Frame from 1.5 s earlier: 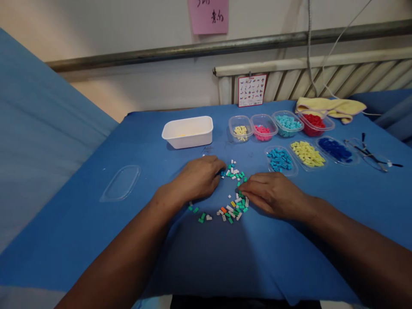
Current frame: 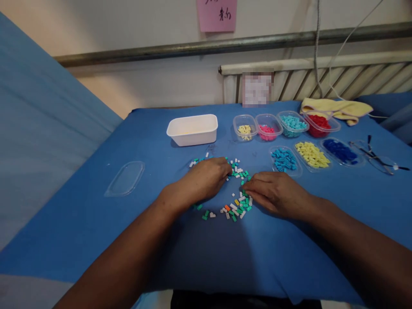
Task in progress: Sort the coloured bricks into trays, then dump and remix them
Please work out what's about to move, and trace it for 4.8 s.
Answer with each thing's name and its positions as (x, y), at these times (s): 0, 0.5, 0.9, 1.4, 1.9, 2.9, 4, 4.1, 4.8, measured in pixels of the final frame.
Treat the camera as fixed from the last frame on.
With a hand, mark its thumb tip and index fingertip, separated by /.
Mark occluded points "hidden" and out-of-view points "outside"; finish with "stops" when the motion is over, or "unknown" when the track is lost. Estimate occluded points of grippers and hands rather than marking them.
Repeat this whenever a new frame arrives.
left hand: (225, 175)/(228, 179) (230, 180)/(229, 188) (240, 180)/(242, 181) (246, 178)/(246, 174) (247, 179)/(244, 178) (237, 175)/(240, 163) (250, 186)/(245, 194) (246, 181)/(245, 188) (223, 169)/(233, 162)
right hand: (247, 193)/(244, 194) (247, 194)/(244, 193) (249, 189)/(244, 186) (251, 184)/(244, 182) (276, 165)/(269, 164) (266, 180)/(262, 178) (246, 196)/(248, 191) (252, 188)/(247, 183) (274, 167)/(269, 165)

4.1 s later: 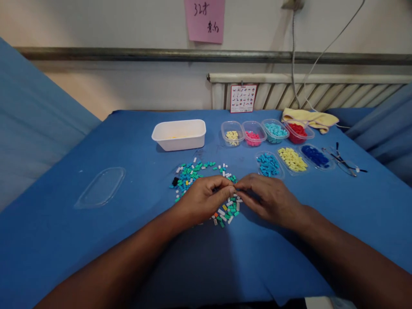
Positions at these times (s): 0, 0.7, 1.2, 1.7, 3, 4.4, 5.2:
left hand: (234, 188)/(233, 194) (212, 175)/(222, 168) (211, 179)/(221, 176) (226, 192)/(234, 187) (197, 192)/(202, 189) (205, 190)/(209, 190) (240, 194)/(236, 192)
right hand: (240, 194)/(236, 189) (260, 172)/(256, 171) (242, 196)/(240, 196) (240, 199)/(236, 192) (260, 177)/(256, 176) (248, 193)/(243, 192) (238, 199)/(231, 193)

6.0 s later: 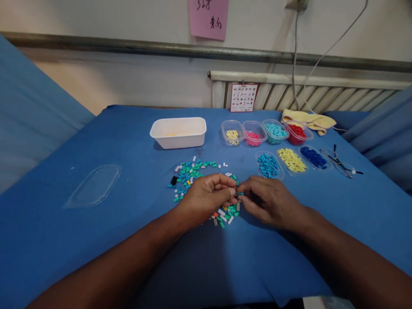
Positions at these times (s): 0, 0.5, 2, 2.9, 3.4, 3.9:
pile of mixed coloured bricks: (209, 184) (209, 184) (221, 197) (220, 192) stops
left hand: (241, 193)/(236, 188) (216, 168)/(216, 167) (243, 193)/(235, 166) (223, 186)/(219, 167) (223, 188)/(214, 164) (213, 170)/(211, 156)
right hand: (241, 199)/(238, 196) (273, 163)/(271, 160) (245, 190)/(239, 189) (232, 203)/(222, 191) (235, 198)/(227, 188) (239, 201)/(231, 193)

